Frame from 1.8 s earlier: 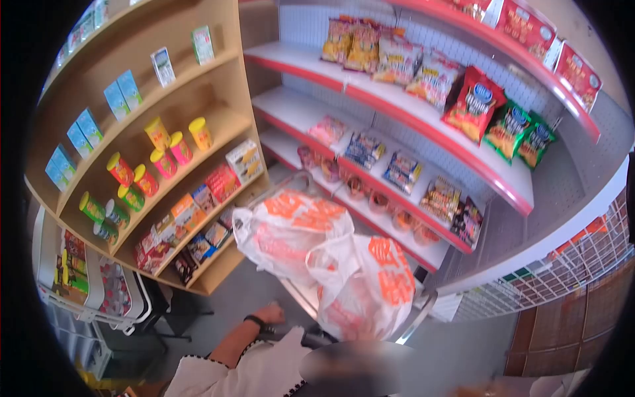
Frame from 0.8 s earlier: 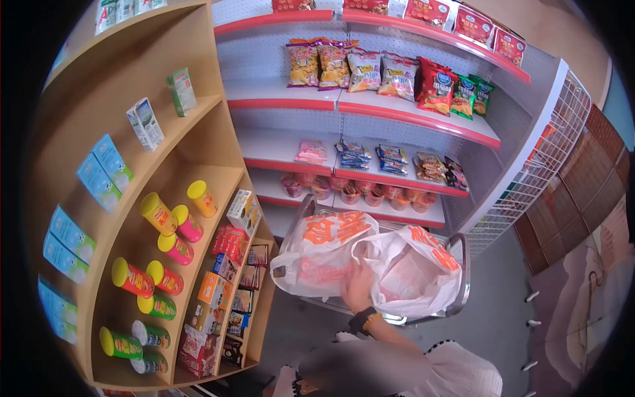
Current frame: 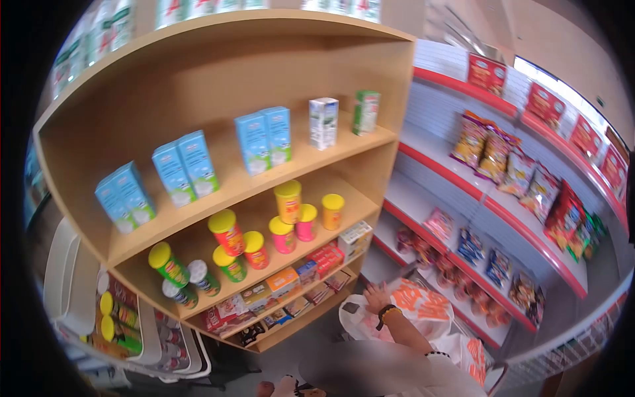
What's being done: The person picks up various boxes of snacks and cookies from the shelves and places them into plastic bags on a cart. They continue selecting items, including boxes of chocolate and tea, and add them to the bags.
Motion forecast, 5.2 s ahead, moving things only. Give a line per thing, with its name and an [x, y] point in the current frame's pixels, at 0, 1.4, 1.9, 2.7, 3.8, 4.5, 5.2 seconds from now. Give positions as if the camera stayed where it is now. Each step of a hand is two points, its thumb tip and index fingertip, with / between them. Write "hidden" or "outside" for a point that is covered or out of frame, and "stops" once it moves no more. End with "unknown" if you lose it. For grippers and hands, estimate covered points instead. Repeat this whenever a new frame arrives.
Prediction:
white plastic bag with orange lettering and pink packets: [405, 310] [395, 345] [389, 355] [392, 353] [394, 333] [414, 337] [410, 354]
left hand: [289, 359]/[286, 358] outside [279, 390]/[277, 389] [375, 372]/[384, 357] [393, 328]/[393, 325] [383, 315]/[375, 305] [382, 334]/[373, 336]
right hand: [366, 307]/[365, 292] [345, 348]/[342, 341] [338, 363]/[337, 344] [406, 372]/[426, 359] [424, 376]/[433, 361] [390, 328]/[398, 324] [362, 332]/[369, 332]

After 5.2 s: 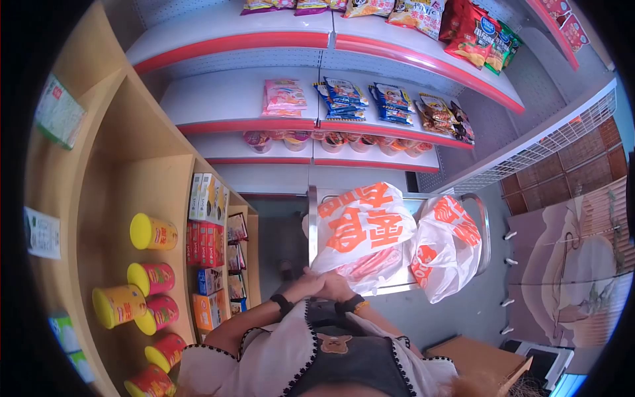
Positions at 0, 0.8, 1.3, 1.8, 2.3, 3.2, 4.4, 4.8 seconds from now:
white plastic bag with orange lettering and pink packets: [362, 238] [362, 238] [367, 238] [366, 239] [364, 231] [364, 225] [359, 254] [358, 251]
large red and white snack box: [220, 372] [220, 372] [220, 372] [220, 372] [220, 372] [220, 372] [226, 379] [249, 393]
left hand: [327, 274]/[319, 274] [295, 243]/[290, 248] [217, 204]/[192, 190] [212, 207]/[190, 193] [291, 320]/[281, 307] [244, 386]/[233, 385] [240, 384]/[213, 374] outside/[228, 385]
right hand: [309, 293]/[314, 282] [310, 296]/[317, 286] [311, 290]/[319, 286] [308, 290]/[315, 289] [309, 289]/[314, 285] [311, 277]/[320, 269] [320, 309]/[343, 295] [272, 375]/[263, 357]

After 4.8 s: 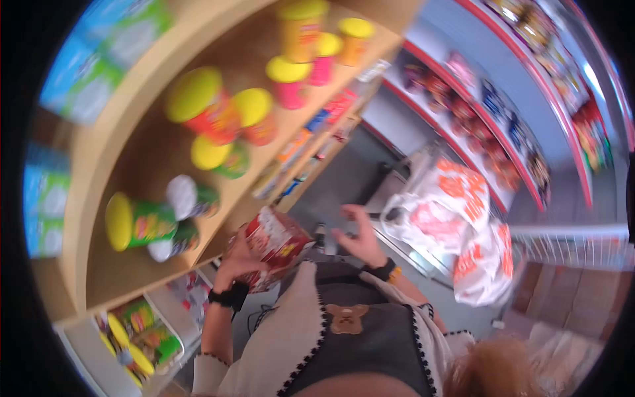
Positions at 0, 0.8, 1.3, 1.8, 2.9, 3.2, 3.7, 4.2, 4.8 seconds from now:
white plastic bag with orange lettering and pink packets: [442, 206] [442, 206] [444, 191] [429, 188] [403, 175] stops
large red and white snack box: [270, 246] [465, 249] [446, 223] [436, 226] [417, 210] [414, 210] [438, 212] stops
gold and white snack box: [268, 184] [268, 184] [268, 184] [268, 184] [268, 184] [259, 180] [331, 229] [482, 251] [469, 220]
left hand: [267, 268]/[250, 223] [450, 272]/[481, 236] [411, 210]/[404, 188] [389, 214]/[382, 201] [313, 181]/[295, 162] [265, 196]/[245, 176] [321, 251]/[305, 230] [466, 256]/[486, 226] [300, 169]/[281, 149]
right hand: [334, 234]/[345, 208] [473, 269]/[472, 256] [462, 241]/[450, 238] [454, 246]/[442, 241] [439, 226]/[433, 226] [439, 228]/[434, 228] [446, 253]/[452, 236] [480, 261]/[495, 245] [462, 234]/[475, 223]

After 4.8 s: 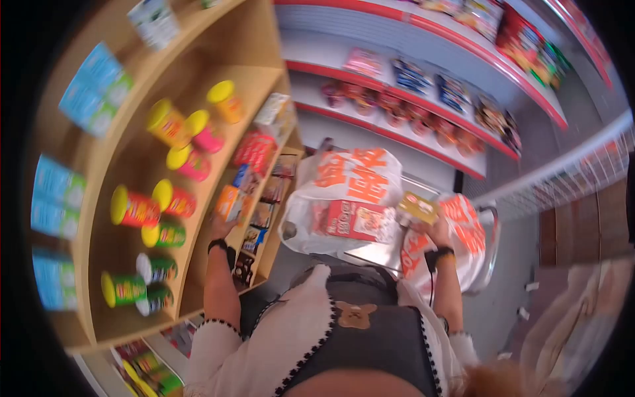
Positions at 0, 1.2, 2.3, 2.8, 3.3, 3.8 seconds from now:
orange and white snack box: [230, 203] [403, 253] [416, 232] stops
blue and brown cookie box: [245, 180] [245, 180] [249, 176] [432, 243] [446, 239] [449, 246]
left hand: [239, 221]/[221, 209] [370, 265]/[380, 227] [239, 186]/[233, 180] [379, 243]/[382, 221] [470, 365]/[472, 357] [356, 196]/[360, 179]
right hand: [417, 226]/[430, 209] [401, 266]/[419, 239] [415, 243]/[436, 231] [429, 253]/[443, 242] [441, 249]/[451, 243] [441, 253]/[464, 248]

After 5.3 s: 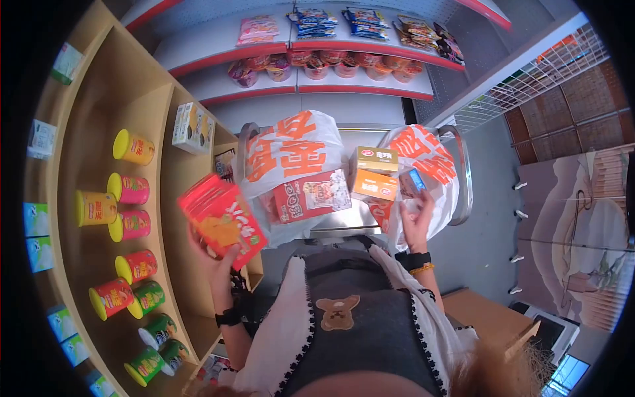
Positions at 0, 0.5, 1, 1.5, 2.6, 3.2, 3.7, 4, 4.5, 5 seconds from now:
blue and brown cookie box: [412, 184] [412, 184] [457, 181] [478, 197] [410, 188] [421, 191] stops
bunch of red biscuit boxes: [222, 220] [340, 196] [439, 157] [439, 174] [414, 164] stops
bunch of white and yellow snack boxes: [193, 127] [193, 127] [193, 127] [193, 127] [193, 127] [191, 128] [187, 141] [191, 188] [213, 281] [347, 237]
left hand: [236, 245]/[193, 222] [335, 228]/[325, 179] [426, 192]/[421, 132] [429, 195]/[440, 159] [199, 171]/[181, 173] [204, 141]/[190, 143] [196, 153]/[186, 157] [204, 203]/[193, 203] [233, 292]/[218, 287] [324, 246]/[318, 223]
right hand: [405, 204]/[427, 191] [414, 210]/[435, 187] [463, 187]/[473, 186] [495, 203]/[500, 204] [402, 184]/[410, 164] [394, 226]/[400, 212] [377, 217]/[379, 204] [359, 200]/[361, 189] [323, 232]/[317, 182] [379, 246]/[367, 215]

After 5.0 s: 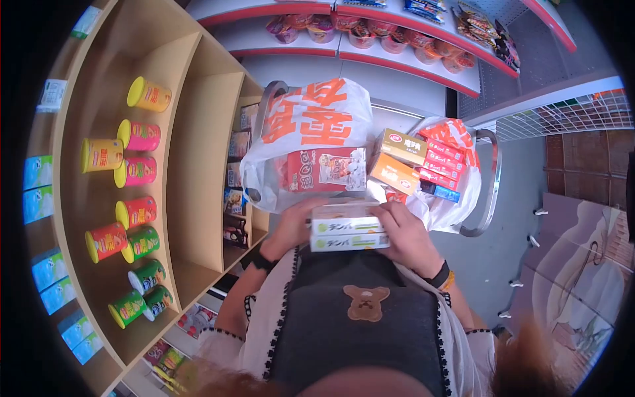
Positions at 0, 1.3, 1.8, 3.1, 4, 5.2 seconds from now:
gold and white snack box: [403, 147] [403, 147] [403, 147] [403, 147] [403, 147] [421, 125]
orange and white snack box: [395, 175] [395, 175] [392, 177] [267, 284] [203, 259] [194, 276]
bunch of white and yellow snack boxes: [348, 227] [320, 162] stops
left hand: [325, 227]/[324, 202] [319, 207]/[302, 184] [285, 165]/[268, 145] [283, 294]/[254, 264] [205, 269]/[194, 260] [236, 256]/[224, 246]
right hand: [380, 246]/[375, 211] [345, 183]/[348, 134] [405, 196]/[425, 171] [312, 268]/[294, 232] [302, 250]/[303, 235] [440, 138]/[458, 112]

